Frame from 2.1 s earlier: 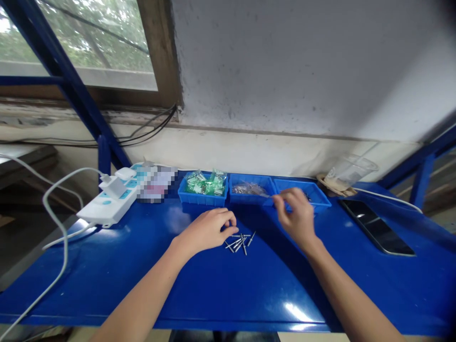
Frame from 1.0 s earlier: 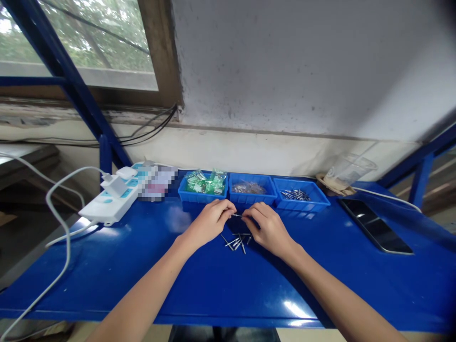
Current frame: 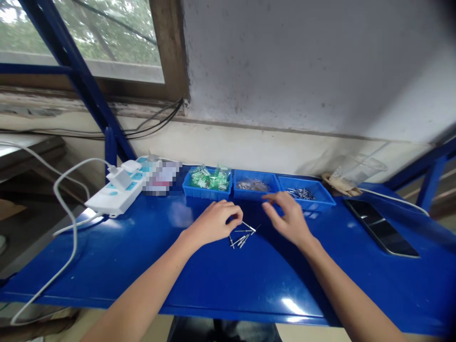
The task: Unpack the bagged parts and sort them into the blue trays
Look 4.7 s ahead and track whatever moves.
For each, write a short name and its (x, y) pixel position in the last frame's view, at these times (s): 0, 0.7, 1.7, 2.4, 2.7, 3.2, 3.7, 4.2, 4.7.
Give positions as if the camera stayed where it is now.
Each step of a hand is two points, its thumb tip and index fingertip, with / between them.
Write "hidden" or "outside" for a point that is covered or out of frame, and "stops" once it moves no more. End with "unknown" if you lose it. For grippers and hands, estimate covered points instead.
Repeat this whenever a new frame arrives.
thin metal pin: (248, 226) (245, 208) hidden hidden hidden hidden hidden hidden hidden
thin metal pin: hidden hidden (249, 217) (304, 181) hidden hidden hidden hidden hidden
thin metal pin: (232, 241) (232, 241) (232, 241) (232, 241) (230, 226) (247, 213) hidden hidden hidden
thin metal pin: hidden hidden hidden (238, 237) (238, 237) (238, 237) (241, 233) (245, 214) hidden
thin metal pin: hidden hidden hidden (243, 239) (243, 239) (243, 239) (243, 239) (243, 239) (239, 230)
left hand: (240, 219)/(240, 224) (238, 205)/(241, 206) (247, 217)/(249, 219) (226, 232)/(232, 236) (224, 217)/(224, 223) (240, 206)/(240, 217) (237, 226)/(236, 232) (239, 208)/(240, 219) (238, 229)/(236, 229)
right hand: (265, 205)/(262, 200) (255, 211)/(252, 211) (260, 209)/(258, 203) (306, 185)/(306, 186) (277, 195)/(277, 190) (248, 216)/(246, 215) (296, 187)/(305, 181) (247, 216)/(245, 214) (308, 185)/(314, 180)

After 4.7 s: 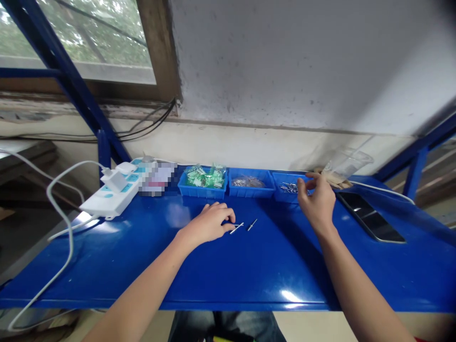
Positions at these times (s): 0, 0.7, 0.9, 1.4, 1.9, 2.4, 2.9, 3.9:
thin metal pin: (236, 226) (242, 207) (286, 188) hidden hidden hidden hidden hidden
thin metal pin: (237, 229) (237, 229) (238, 231) (240, 207) (297, 174) hidden hidden hidden
thin metal pin: (252, 225) (252, 225) (252, 225) (252, 225) (252, 225) (240, 204) (283, 178) hidden
left hand: (234, 225)/(233, 225) (238, 207)/(236, 214) (241, 240)/(238, 229) (235, 206)/(237, 201) (259, 230)/(252, 222) (236, 206)/(238, 205) (241, 206)/(242, 203) (264, 200)/(267, 181)
right hand: (300, 180)/(306, 175) (248, 207)/(246, 208) (291, 183)/(288, 186) (244, 213)/(242, 208) (298, 180)/(300, 178) (243, 213)/(241, 210) (287, 184)/(283, 187) (327, 217)/(342, 218)

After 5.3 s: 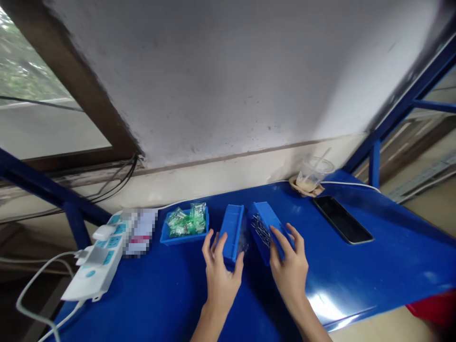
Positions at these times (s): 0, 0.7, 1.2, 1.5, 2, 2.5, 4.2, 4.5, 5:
blue plastic tray: (185, 228) (185, 228) (185, 228) (185, 228) (185, 228) (185, 228) (203, 254) (220, 244) (216, 235)
blue plastic tray: (233, 234) (228, 242) (215, 208) (225, 194) (230, 196) (231, 203) stops
blue plastic tray: (266, 231) (272, 236) (277, 218) (277, 199) (265, 188) (270, 197) stops
heap of green bagged parts: (187, 221) (187, 221) (187, 221) (187, 221) (187, 221) (187, 221) (229, 251) (229, 265) (223, 267)
heap of clear bagged parts: hidden (243, 265) (235, 259) (235, 259) (235, 259) (235, 259) hidden hidden hidden
heap of metal pins: (259, 230) (260, 245) (269, 250) stops
left hand: (236, 252)/(225, 233) (227, 271)/(214, 246) (215, 230)/(196, 207) (212, 189)/(205, 185) (238, 197)/(227, 192) (244, 210)/(235, 216) (189, 266)/(224, 246) (208, 253)/(240, 238) (206, 240)/(236, 226)
right hand: (273, 242)/(270, 229) (280, 254)/(292, 237) (292, 231)/(303, 212) (292, 194)/(297, 193) (279, 184)/(278, 181) (287, 196)/(288, 189) unknown

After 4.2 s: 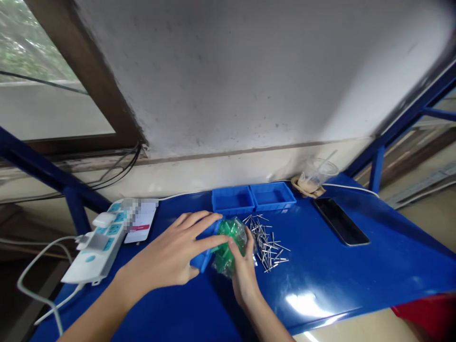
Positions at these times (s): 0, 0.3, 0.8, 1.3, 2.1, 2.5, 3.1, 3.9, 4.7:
blue plastic tray: (205, 247) (225, 238) (220, 229) (175, 192) (187, 201) (190, 204) (189, 213) stops
blue plastic tray: (233, 199) (233, 199) (233, 199) (233, 199) (230, 199) (231, 198) (233, 208) (234, 211) (235, 214)
blue plastic tray: (273, 196) (273, 196) (273, 196) (273, 196) (273, 196) (273, 194) (278, 204) (278, 206) (278, 209)
small green bag of parts: hidden hidden hidden (188, 232) hidden hidden hidden hidden (189, 249)
heap of green bagged parts: (229, 245) (229, 258) (222, 260) stops
left hand: (191, 257)/(227, 240) (211, 246)/(243, 234) (209, 234)/(239, 221) (172, 205)/(173, 190) (203, 207)/(202, 196) (216, 209)/(215, 196) (219, 222)/(218, 206) (219, 224)/(218, 209) (193, 249)/(184, 240)

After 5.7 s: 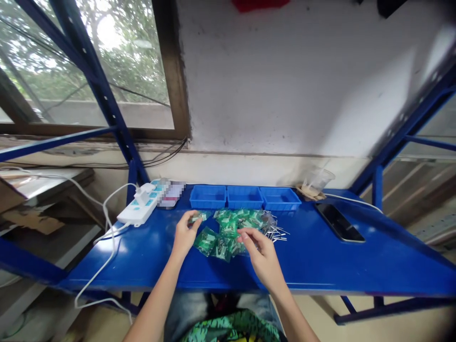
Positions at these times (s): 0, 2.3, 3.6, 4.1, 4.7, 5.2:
small green bag of parts: (199, 218) hidden (234, 207) (230, 198) (211, 194) (211, 194)
right hand: (243, 233)/(236, 233) (238, 214)/(232, 213) (244, 210)/(234, 207) (236, 199)/(234, 205) (233, 199)/(229, 196) (234, 201)/(234, 197)

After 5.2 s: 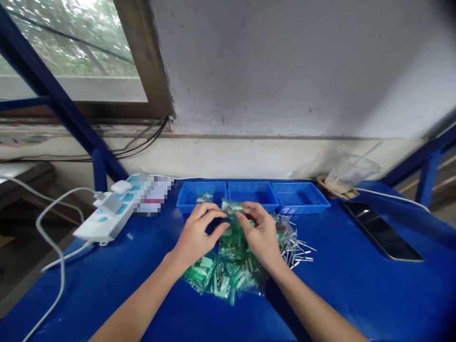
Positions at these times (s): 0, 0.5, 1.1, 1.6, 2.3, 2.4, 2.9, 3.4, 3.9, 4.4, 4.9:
small green bag of parts: (232, 209) (227, 211) (200, 199) hidden hidden hidden hidden hidden hidden hidden hidden
small green bag of parts: hidden hidden (215, 222) (230, 207) hidden hidden hidden hidden hidden hidden hidden
small green bag of parts: hidden hidden hidden hidden (229, 227) (227, 225) (234, 213) (201, 190) (206, 196) stops
small green bag of parts: hidden hidden hidden hidden hidden hidden hidden hidden hidden (218, 211) (255, 193)
left hand: (223, 221)/(226, 220) (215, 220)/(227, 217) (219, 225)/(218, 221) (220, 219)/(226, 217) (223, 218)/(225, 217) (226, 224)/(225, 223) (225, 223)/(232, 224) (202, 194)/(204, 188) (224, 219)/(227, 223) (220, 214)/(221, 219) (221, 220)/(226, 217)
right hand: (238, 214)/(238, 205) (234, 213)/(229, 221) (226, 209)/(225, 200) (237, 214)/(232, 214) (234, 240)/(231, 220) (233, 242)/(231, 224) (242, 206)/(239, 221) (236, 223)/(224, 213) (233, 239)/(230, 232) (227, 234)/(221, 234) (263, 200)/(262, 196)

